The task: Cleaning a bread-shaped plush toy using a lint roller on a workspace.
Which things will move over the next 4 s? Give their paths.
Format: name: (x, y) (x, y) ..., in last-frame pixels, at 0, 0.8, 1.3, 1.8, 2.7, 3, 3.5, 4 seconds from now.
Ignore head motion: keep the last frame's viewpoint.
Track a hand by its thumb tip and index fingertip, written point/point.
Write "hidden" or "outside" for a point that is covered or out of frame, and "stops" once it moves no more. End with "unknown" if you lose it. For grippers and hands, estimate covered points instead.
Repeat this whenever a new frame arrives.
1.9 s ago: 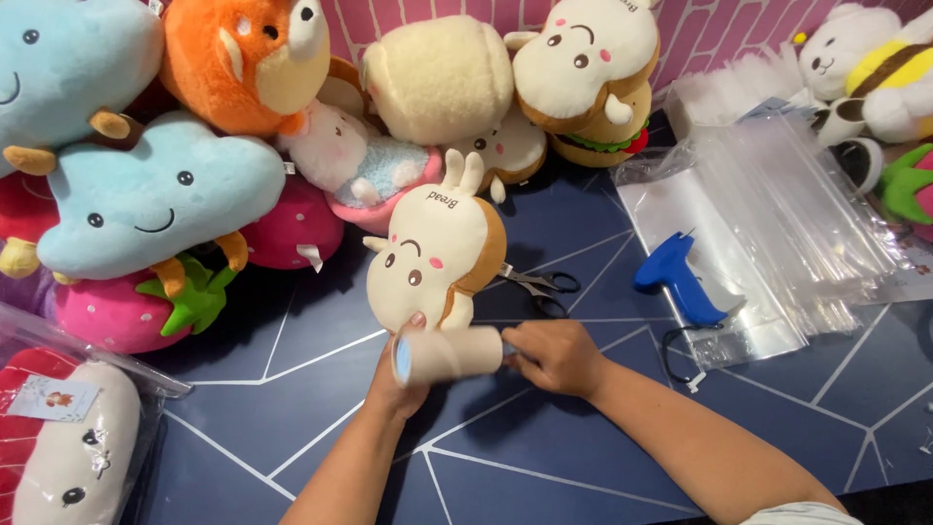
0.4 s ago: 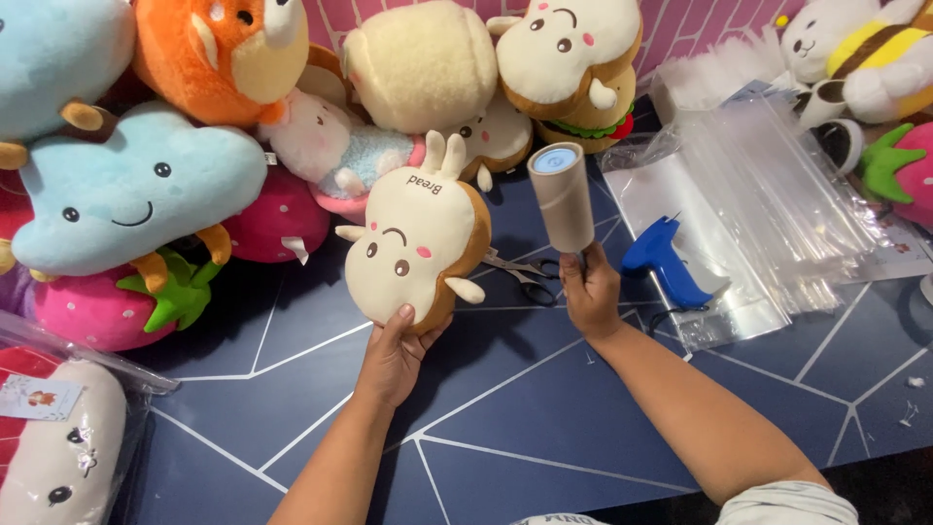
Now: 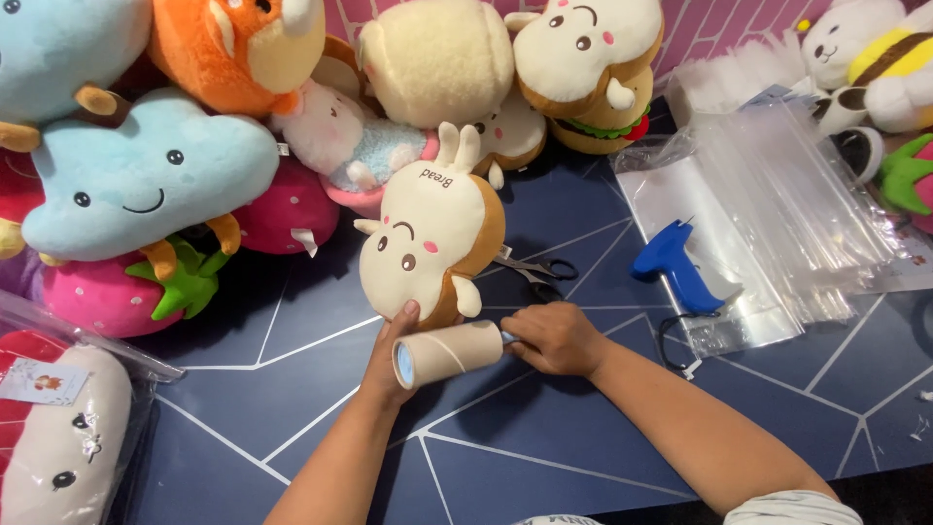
lint roller with blue handle: (453, 353) (462, 361) (479, 298) (538, 289) (605, 188) (489, 285) (458, 334) (547, 223)
left hand: (414, 300)/(426, 282) (422, 294)/(425, 272) (434, 306)/(434, 273) (423, 296)/(421, 269) (424, 302)/(420, 272) (431, 304)/(432, 272) (418, 307)/(425, 285) (425, 302)/(426, 273)
right hand: (506, 343)/(502, 327) (511, 344)/(506, 329) (512, 305)/(521, 296) (550, 290)/(536, 292) (596, 242)/(582, 245) (515, 298)/(524, 291) (505, 326)/(505, 312) (558, 269)/(558, 249)

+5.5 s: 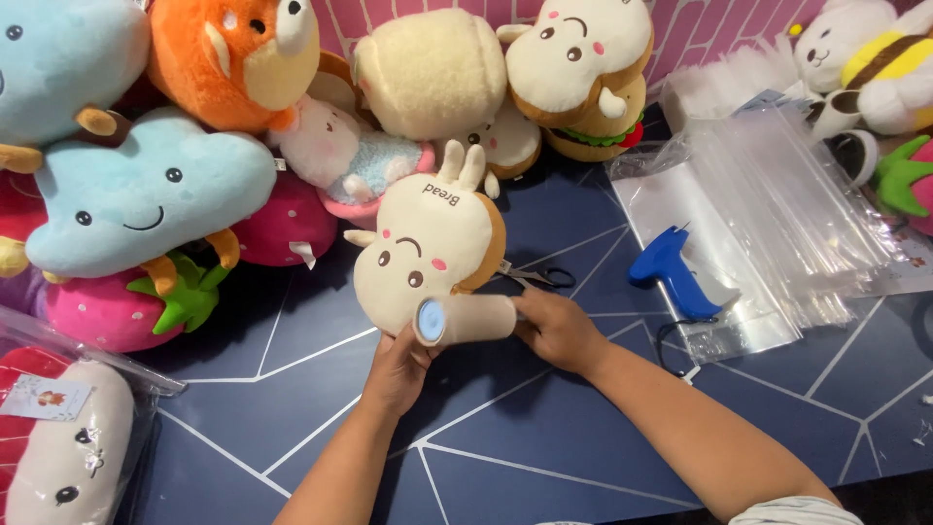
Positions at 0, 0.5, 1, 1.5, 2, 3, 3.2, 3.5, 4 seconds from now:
bread slice plush toy: (429, 252) (439, 253) (449, 265) (437, 291) (450, 310) (456, 314) (463, 318) (463, 323) (468, 328)
lint roller with blue handle: (471, 319) (478, 323) (597, 233) (604, 209) (535, 234) (549, 234) (544, 237) (547, 237) (556, 240)
left hand: (425, 314)/(421, 285) (437, 313)/(430, 312) (444, 327)/(409, 289) (370, 300)/(373, 286) (414, 324)/(389, 280) (438, 329)/(440, 297) (425, 349)/(428, 300) (443, 364)/(444, 310) (451, 366)/(448, 323)
right hand: (502, 320)/(503, 309) (516, 316)/(522, 310) (585, 278)/(569, 252) (566, 257)/(562, 279) (523, 288)/(512, 279) (531, 291)/(529, 272) (525, 295)/(526, 271) (524, 293)/(525, 276) (535, 289)/(546, 283)

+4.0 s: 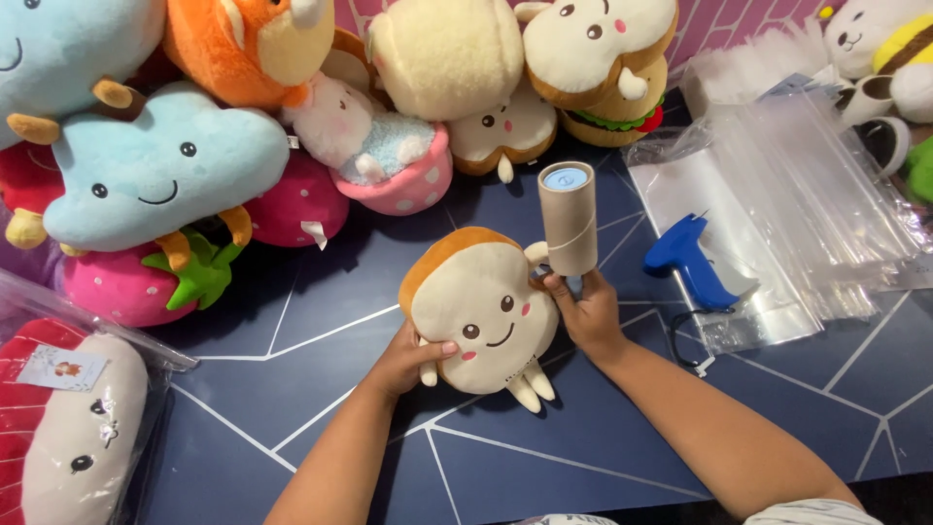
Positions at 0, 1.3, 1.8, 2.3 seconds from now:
bread slice plush toy: (478, 311) (456, 295) (456, 288) (451, 284)
lint roller with blue handle: (569, 223) (497, 271) (475, 311) (462, 326)
left hand: (461, 347)/(458, 305) (458, 343)/(439, 296) (458, 339)/(441, 290) (439, 333)/(436, 302)
right hand: (546, 272)/(558, 267) (533, 300)/(545, 297) (515, 323)/(527, 304) (509, 332)/(509, 311)

